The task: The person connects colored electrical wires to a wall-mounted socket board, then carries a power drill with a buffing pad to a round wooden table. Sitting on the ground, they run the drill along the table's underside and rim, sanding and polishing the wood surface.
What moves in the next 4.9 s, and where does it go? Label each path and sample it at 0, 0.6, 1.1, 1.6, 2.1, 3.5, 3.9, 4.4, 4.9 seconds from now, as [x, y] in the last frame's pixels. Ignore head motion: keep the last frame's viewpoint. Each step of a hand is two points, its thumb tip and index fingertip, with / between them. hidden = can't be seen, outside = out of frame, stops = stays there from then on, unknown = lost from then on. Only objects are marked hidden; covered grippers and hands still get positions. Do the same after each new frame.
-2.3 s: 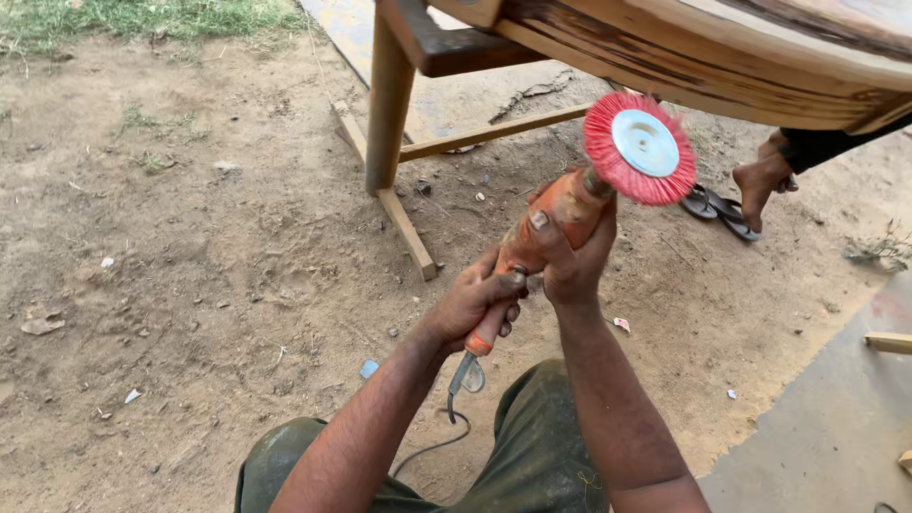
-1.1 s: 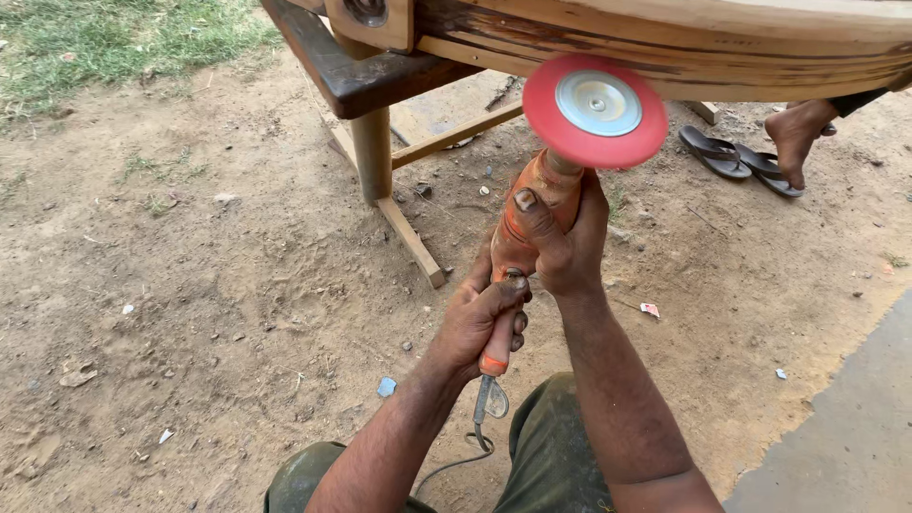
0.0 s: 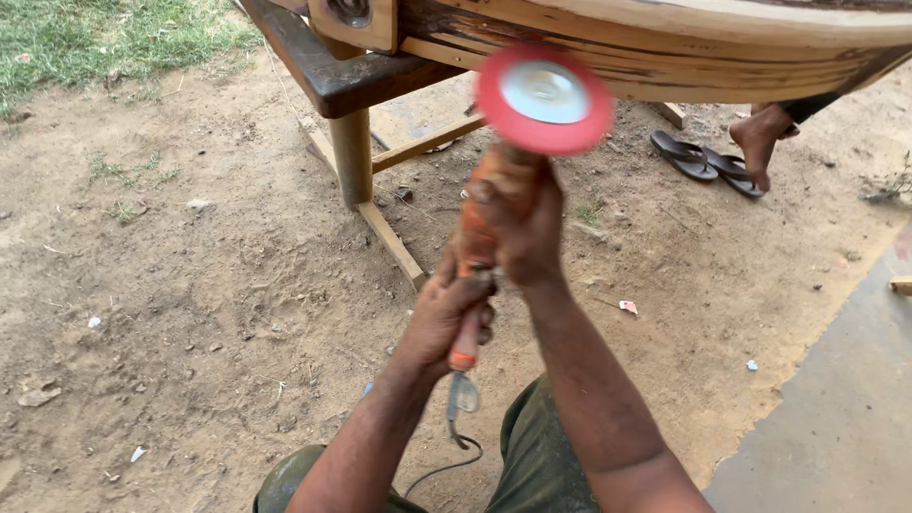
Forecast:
orange power drill with red brush wheel: [500, 200] [549, 220] [487, 202] [503, 214] [575, 224] [586, 217] [470, 181] [453, 149] [481, 156]
left hand: [489, 279]/[476, 237] [526, 294]/[494, 238] [479, 282]/[463, 240] [492, 290]/[479, 243] [552, 293]/[514, 246] [557, 290]/[518, 239] [464, 266]/[458, 226] [440, 241]/[435, 195] [464, 239]/[463, 200]
right hand: [477, 189]/[493, 164] [544, 208]/[555, 174] [468, 191]/[483, 156] [487, 201]/[503, 161] [577, 208]/[580, 176] [589, 205]/[596, 171] [451, 174]/[466, 134] [422, 143]/[442, 109] [461, 144]/[481, 109]

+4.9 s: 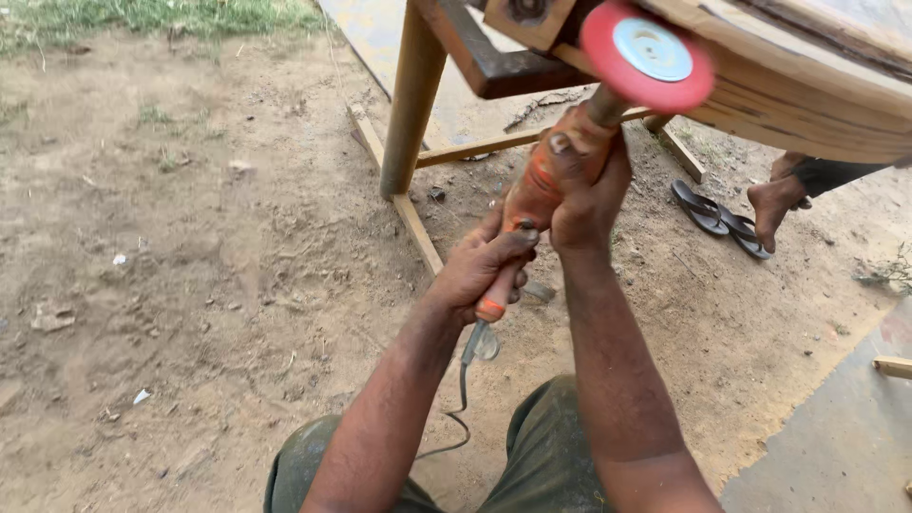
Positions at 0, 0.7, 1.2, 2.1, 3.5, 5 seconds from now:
orange power drill with red brush wheel: [561, 160] [544, 151] [570, 162] [550, 143] [700, 223] [731, 239]
left hand: [528, 233]/[524, 200] [515, 223]/[504, 175] [536, 232]/[512, 181] [522, 218]/[519, 176] [666, 266]/[622, 171] [737, 285]/[668, 240]
right hand: [556, 143]/[574, 117] [534, 131]/[555, 98] [568, 145]/[589, 112] [536, 126]/[567, 89] [755, 217]/[722, 197] [793, 226]/[754, 198]

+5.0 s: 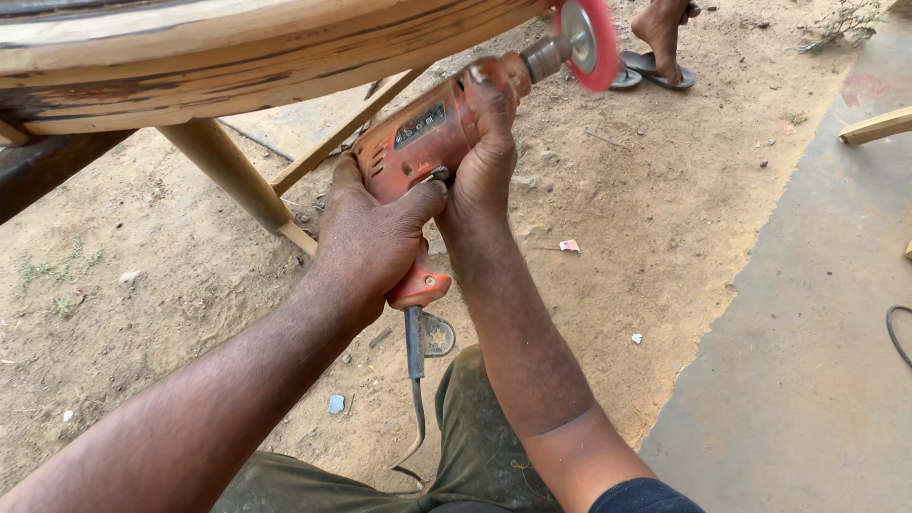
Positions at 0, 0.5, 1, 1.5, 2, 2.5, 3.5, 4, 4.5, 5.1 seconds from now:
orange power drill with red brush wheel: [445, 131] [447, 129] [443, 171] [533, 151] [514, 168] [538, 150] [469, 180] [441, 191] [483, 166] [352, 215]
left hand: [440, 185]/[388, 165] [436, 197]/[389, 174] [431, 252]/[400, 226] [526, 220]/[515, 201] [514, 234]/[506, 213] [537, 217]/[522, 195] [474, 252]/[453, 210] [449, 262]/[428, 225] [481, 241]/[460, 210] [374, 276]/[372, 246]
right hand: [487, 86]/[477, 66] [475, 82]/[479, 69] [429, 151]/[452, 114] [505, 144]/[543, 104] [475, 177]/[517, 115] [507, 147]/[542, 104] [431, 187]/[475, 119] [395, 198]/[440, 134] [438, 176]/[482, 115] [294, 236]/[331, 159]

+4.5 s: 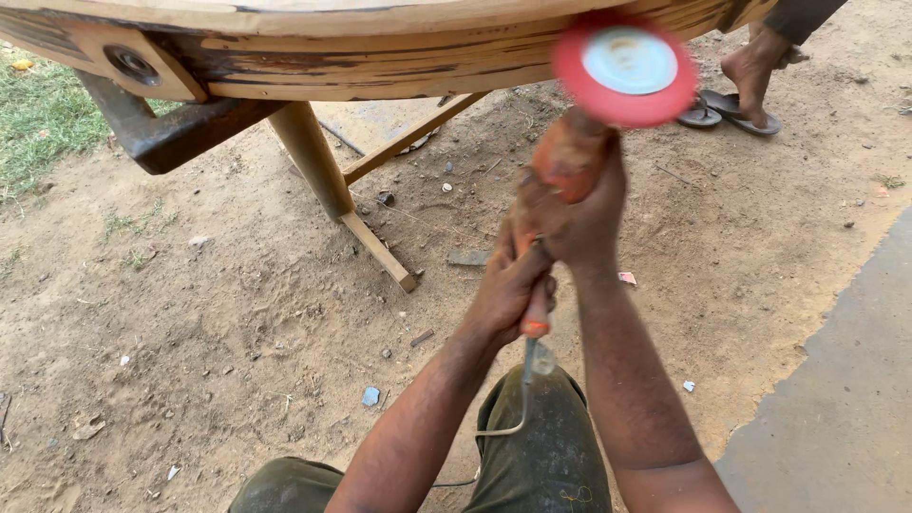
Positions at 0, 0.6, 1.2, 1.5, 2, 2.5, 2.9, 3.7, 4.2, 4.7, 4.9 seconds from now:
orange power drill with red brush wheel: [566, 171] [434, 199] [431, 191] [378, 190] [532, 186] [427, 221] [549, 193] [479, 203] [573, 192] [499, 206] [524, 197]
left hand: [550, 245]/[529, 213] [442, 261]/[439, 234] [436, 262]/[423, 228] [398, 265]/[395, 232] [512, 257]/[497, 213] [435, 282]/[425, 242] [527, 263]/[508, 224] [474, 275]/[459, 235] [552, 253]/[529, 212] [490, 283]/[460, 231] [512, 272]/[490, 228]
right hand: [525, 172]/[578, 120] [384, 209]/[429, 142] [374, 197]/[422, 133] [323, 204]/[362, 140] [500, 180]/[548, 134] [380, 227]/[420, 167] [516, 181]/[557, 147] [431, 213]/[475, 151] [552, 170]/[597, 134] [459, 209]/[500, 160] [485, 200]/[526, 152]

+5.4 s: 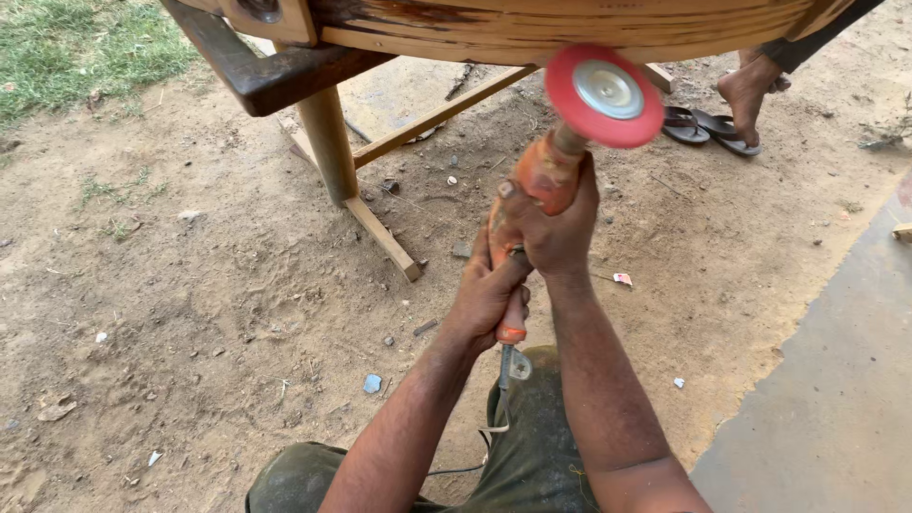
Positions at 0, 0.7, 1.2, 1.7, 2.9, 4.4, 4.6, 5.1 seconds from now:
orange power drill with red brush wheel: [540, 185] [550, 196] [505, 212] [509, 250] [528, 257] [682, 102] [673, 106] [629, 130]
left hand: [529, 257]/[497, 219] [538, 259]/[513, 220] [498, 267]/[483, 242] [505, 307]/[465, 265] [518, 311]/[512, 288] [661, 169]/[583, 92] [649, 183]/[565, 131] [614, 187]/[544, 144]
right hand: [510, 186]/[551, 139] [519, 190]/[560, 152] [484, 197]/[512, 168] [493, 246]/[524, 208] [524, 279]/[523, 213] [775, 54]/[713, 43] [760, 67]/[700, 58] [689, 96]/[648, 84]

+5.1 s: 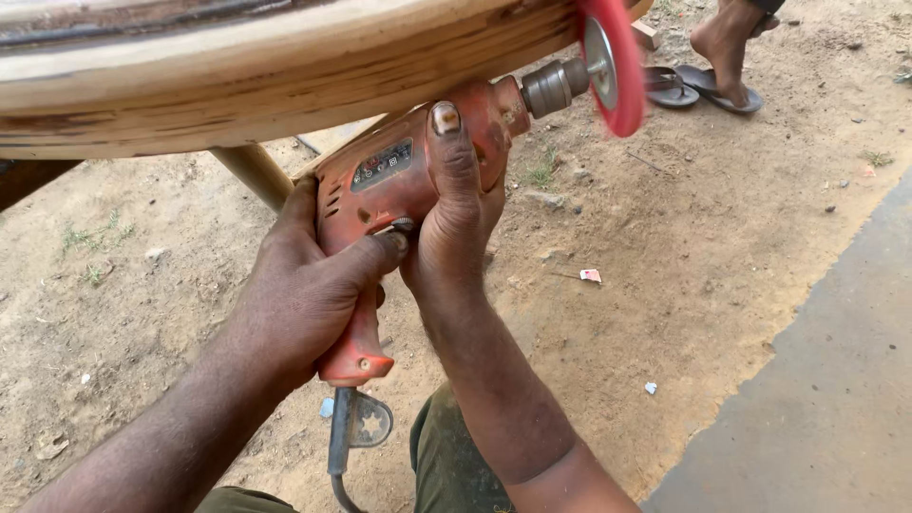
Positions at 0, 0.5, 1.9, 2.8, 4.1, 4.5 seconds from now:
orange power drill with red brush wheel: [425, 164] [429, 181] [386, 204] [399, 232] [348, 362] outside
left hand: [396, 240]/[351, 185] [409, 244]/[365, 195] [392, 288]/[394, 243] [387, 310]/[388, 249] [349, 421]/[362, 362] outside
right hand: [450, 128]/[465, 97] [460, 145]/[467, 124] [328, 222]/[396, 136] [348, 258]/[418, 166] [310, 386]/[339, 319] outside

